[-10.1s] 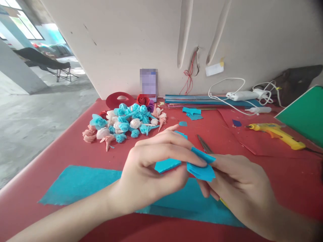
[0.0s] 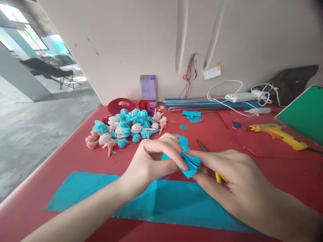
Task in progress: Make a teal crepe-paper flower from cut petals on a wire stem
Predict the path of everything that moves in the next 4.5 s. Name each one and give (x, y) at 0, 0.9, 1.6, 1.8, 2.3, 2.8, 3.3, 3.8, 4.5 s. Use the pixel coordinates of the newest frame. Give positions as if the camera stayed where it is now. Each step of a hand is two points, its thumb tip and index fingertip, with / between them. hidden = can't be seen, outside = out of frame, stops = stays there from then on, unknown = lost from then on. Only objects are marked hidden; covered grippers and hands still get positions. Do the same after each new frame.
small folded teal paper petal stack: (190, 164) (189, 163) (198, 184) (197, 178) (195, 128) (197, 134) hidden hidden hidden
teal paper offcut strip: (185, 149) (185, 149) (185, 149) (185, 149) (185, 149) (185, 149) (185, 149) (188, 137) (192, 125)
left hand: (187, 164)/(190, 172) (188, 164)/(186, 171) (199, 187)/(201, 189) (195, 181)/(196, 184) (168, 141)/(170, 143) (171, 154)/(179, 155) (170, 153)/(180, 154) (171, 153)/(180, 147) (169, 152)/(181, 144)
right hand: (192, 167)/(192, 176) (198, 169)/(206, 185) (211, 185)/(227, 200) (210, 175)/(225, 187) (202, 128)/(201, 136) (203, 132)/(204, 140) (189, 150)/(193, 155) (190, 139)/(195, 145) (193, 122)/(192, 128)

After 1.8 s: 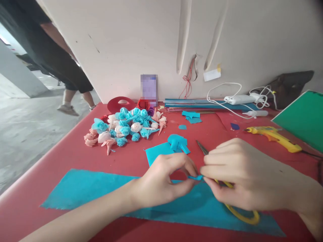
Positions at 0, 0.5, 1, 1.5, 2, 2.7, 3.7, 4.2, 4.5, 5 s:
small folded teal paper petal stack: (196, 177) (195, 129) (197, 134) hidden hidden hidden hidden hidden hidden (181, 146)
teal paper offcut strip: (184, 148) (184, 148) (184, 148) (184, 148) (188, 137) (191, 125) (193, 112) stops
left hand: (194, 181)/(196, 183) (168, 141)/(170, 143) (170, 153)/(178, 155) (169, 153)/(179, 153) (171, 153)/(179, 147) (168, 152)/(181, 144) (176, 142)/(177, 138) (175, 143)/(175, 139) (175, 143)/(175, 140) (179, 144)/(178, 140)
right hand: (209, 175)/(223, 186) (202, 129)/(201, 137) (202, 132)/(203, 140) (188, 150)/(192, 155) (190, 139)/(194, 146) (192, 123)/(192, 128) (181, 143)/(185, 148) (188, 146)/(184, 142) (187, 143)/(189, 142) (185, 150)/(182, 151)

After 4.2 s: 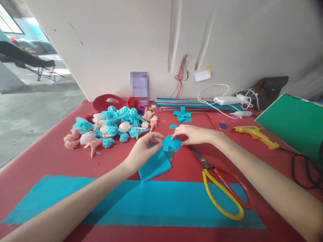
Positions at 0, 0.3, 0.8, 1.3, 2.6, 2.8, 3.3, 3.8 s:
small folded teal paper petal stack: hidden hidden (170, 147) (168, 146) (168, 144) (167, 144) (171, 146) (191, 132)
left hand: (164, 143)/(164, 139) (164, 143)/(164, 140) (168, 145)/(167, 140) (168, 144)/(166, 140) (170, 145)/(168, 146) (168, 146)/(166, 151) (169, 151)/(167, 156) (161, 143)/(159, 148)
right hand: (178, 146)/(174, 142) (177, 143)/(179, 142) (174, 150)/(172, 152) (170, 151)/(169, 152) (170, 146)/(170, 149) (170, 146)/(170, 150) (169, 144)/(170, 144) (189, 127)/(191, 129)

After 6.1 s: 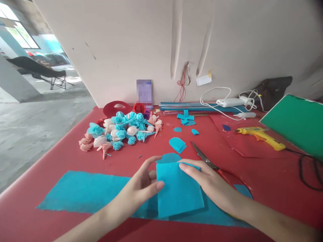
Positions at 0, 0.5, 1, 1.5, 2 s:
scissors with yellow and red handles: (214, 168) (214, 168) (214, 168) (215, 172) (226, 165)
folded teal crepe-paper square: (179, 188) (177, 193) (169, 178) (157, 170) (158, 171)
left hand: (164, 178)/(165, 160) (174, 189)/(177, 177) (166, 176)/(167, 164) (158, 173)/(158, 159) (162, 170)/(161, 158)

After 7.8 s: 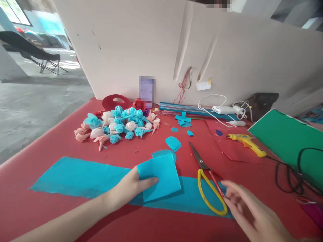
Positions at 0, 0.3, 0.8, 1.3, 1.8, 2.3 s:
scissors with yellow and red handles: (206, 173) (206, 172) (230, 154) (200, 153) (193, 155) (195, 168)
folded teal crepe-paper square: (159, 177) (159, 177) (160, 176) (164, 174) (156, 159) (164, 164)
left hand: (161, 177)/(164, 165) (159, 175)/(162, 165) (153, 161)/(162, 163) (150, 160)/(155, 146) (147, 151)/(146, 134) (153, 162)/(153, 149)

